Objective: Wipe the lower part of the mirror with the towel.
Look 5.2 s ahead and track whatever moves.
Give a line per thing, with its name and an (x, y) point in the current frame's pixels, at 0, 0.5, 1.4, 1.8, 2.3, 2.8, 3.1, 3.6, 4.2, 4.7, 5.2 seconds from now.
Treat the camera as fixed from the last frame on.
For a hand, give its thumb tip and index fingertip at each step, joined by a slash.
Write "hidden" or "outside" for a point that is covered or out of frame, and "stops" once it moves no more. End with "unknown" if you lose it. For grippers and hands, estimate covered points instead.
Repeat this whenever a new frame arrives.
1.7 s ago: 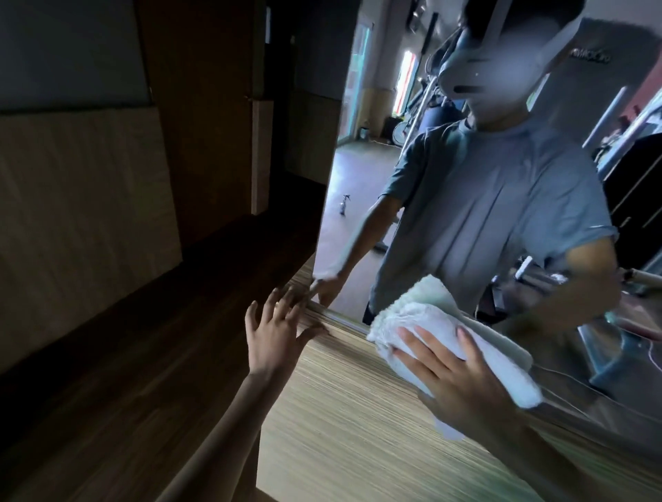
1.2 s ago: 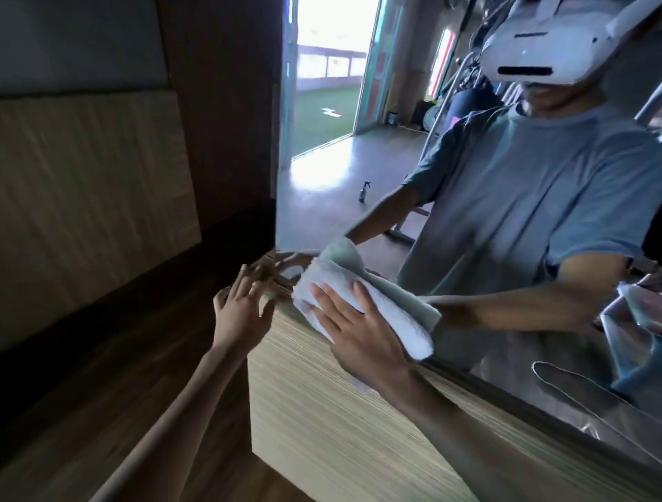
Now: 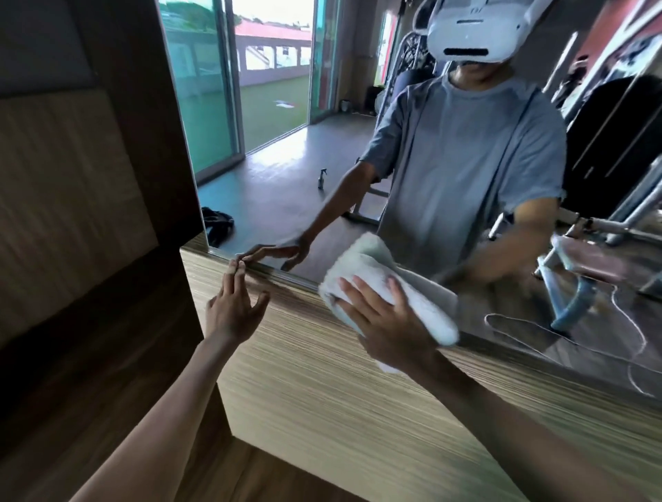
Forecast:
white towel: (387, 306) (517, 347) outside outside outside outside outside outside outside outside outside
left hand: (266, 292)/(239, 264) (264, 281)/(238, 266) (517, 356)/(440, 332) (579, 375)/(542, 332) outside outside outside outside outside outside outside
right hand: (367, 319)/(344, 287) (488, 368)/(467, 332) outside outside outside outside outside outside outside outside outside

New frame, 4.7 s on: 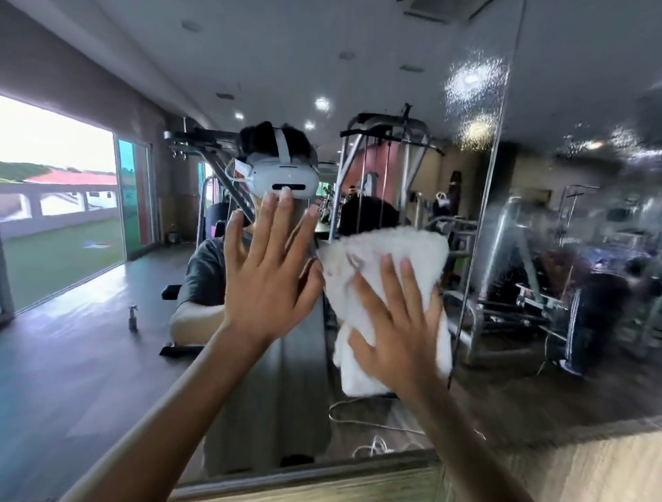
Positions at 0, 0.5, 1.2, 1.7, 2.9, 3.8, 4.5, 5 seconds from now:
white towel: (387, 307) (378, 294) (447, 235) (458, 185) outside (441, 20) outside outside
left hand: (315, 254)/(306, 203) (302, 253)/(300, 204) (320, 132)/(311, 70) (324, 131)/(310, 80) outside outside outside outside
right hand: (354, 323)/(362, 269) (343, 313)/(343, 257) (414, 238)/(429, 186) (419, 183)/(443, 130) outside (401, 23)/outside outside outside

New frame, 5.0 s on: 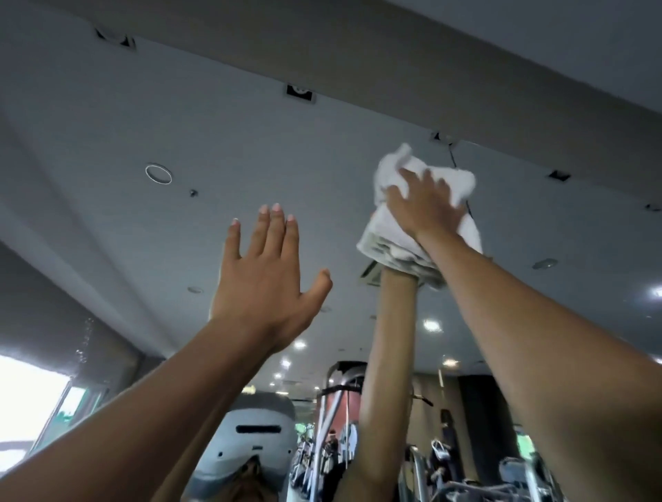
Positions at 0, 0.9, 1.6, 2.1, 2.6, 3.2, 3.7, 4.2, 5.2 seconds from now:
white towel: (421, 215) (342, 233) (313, 218) (198, 205) (113, 208) (109, 202) (17, 182) outside outside
left hand: (323, 264)/(288, 206) (249, 293)/(255, 244) (125, 256)/(149, 210) outside/(4, 199) outside outside outside outside outside
right hand: (392, 186)/(398, 172) (308, 228)/(293, 190) (278, 201)/(277, 166) (165, 202)/(139, 163) (69, 217)/(55, 164) (76, 194)/(42, 158) outside outside outside

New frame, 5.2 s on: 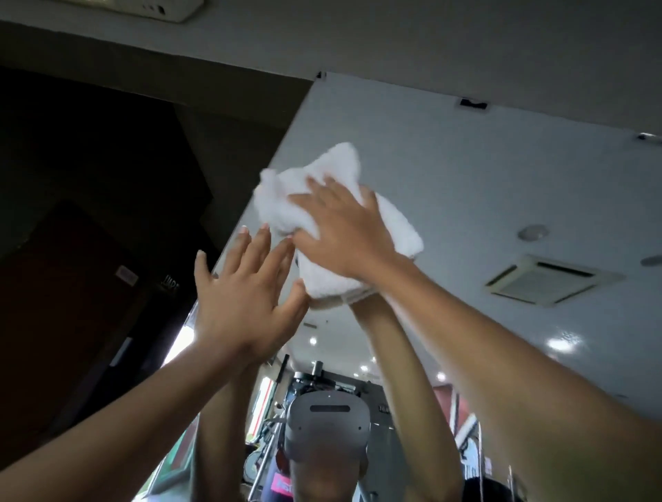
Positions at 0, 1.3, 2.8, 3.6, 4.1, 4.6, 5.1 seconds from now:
white towel: (335, 224) (307, 247) (436, 325) (553, 293) outside outside outside
left hand: (299, 278)/(291, 234) (256, 325)/(252, 266) (351, 366)/(307, 301) (446, 392)/(407, 328) (601, 427)/(558, 378) outside/(653, 412) outside
right hand: (297, 226)/(292, 191) (283, 256)/(246, 226) (409, 346)/(377, 294) (512, 277)/(522, 236) (633, 299)/(642, 256) outside outside

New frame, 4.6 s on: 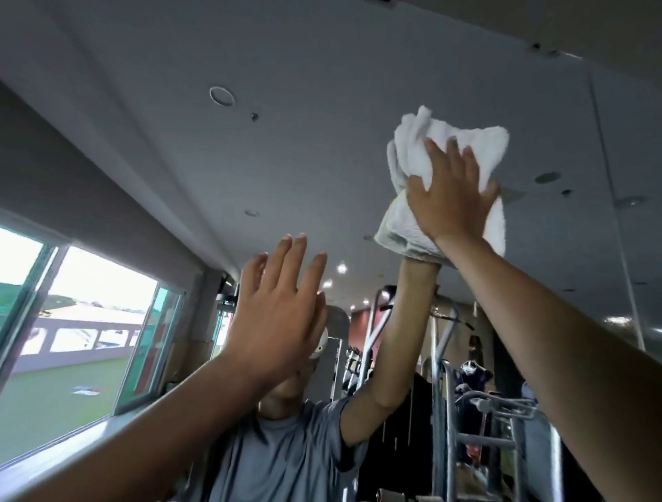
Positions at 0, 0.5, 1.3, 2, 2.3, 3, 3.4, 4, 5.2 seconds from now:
white towel: (445, 189) (500, 214) (615, 325) (592, 328) (581, 385) (533, 301) (456, 356) (364, 335) (71, 232)
left hand: (316, 292)/(310, 259) (391, 302)/(369, 255) (460, 313)/(444, 274) (461, 364)/(452, 310) (443, 365)/(429, 310) (337, 364)/(329, 297) (270, 363)/(261, 295) (133, 334)/(145, 278) outside
right hand: (413, 177)/(428, 142) (472, 198)/(493, 163) (600, 338)/(578, 282) (561, 304)/(584, 270) (551, 390)/(541, 334) (497, 278)/(525, 248) (423, 374)/(408, 318) (328, 351)/(324, 290) (17, 261)/(10, 208)

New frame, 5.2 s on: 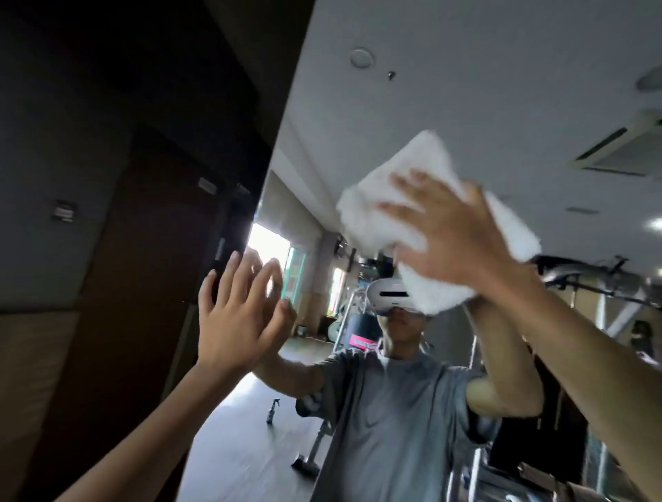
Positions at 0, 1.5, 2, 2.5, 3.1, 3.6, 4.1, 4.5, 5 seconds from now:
white towel: (432, 223) (261, 286) (354, 301) (483, 300) (579, 333) outside outside outside outside
left hand: (282, 295)/(273, 262) (213, 359)/(227, 370) (249, 382)/(230, 353) (308, 399)/(288, 360) (464, 445)/(402, 400) (547, 461)/(493, 401) (649, 487)/(593, 419) outside/(658, 434) outside
right hand: (396, 246)/(381, 204) (234, 322)/(217, 283) (310, 319)/(314, 267) (434, 309)/(448, 255) (521, 344)/(532, 284) (658, 338)/outside outside outside outside

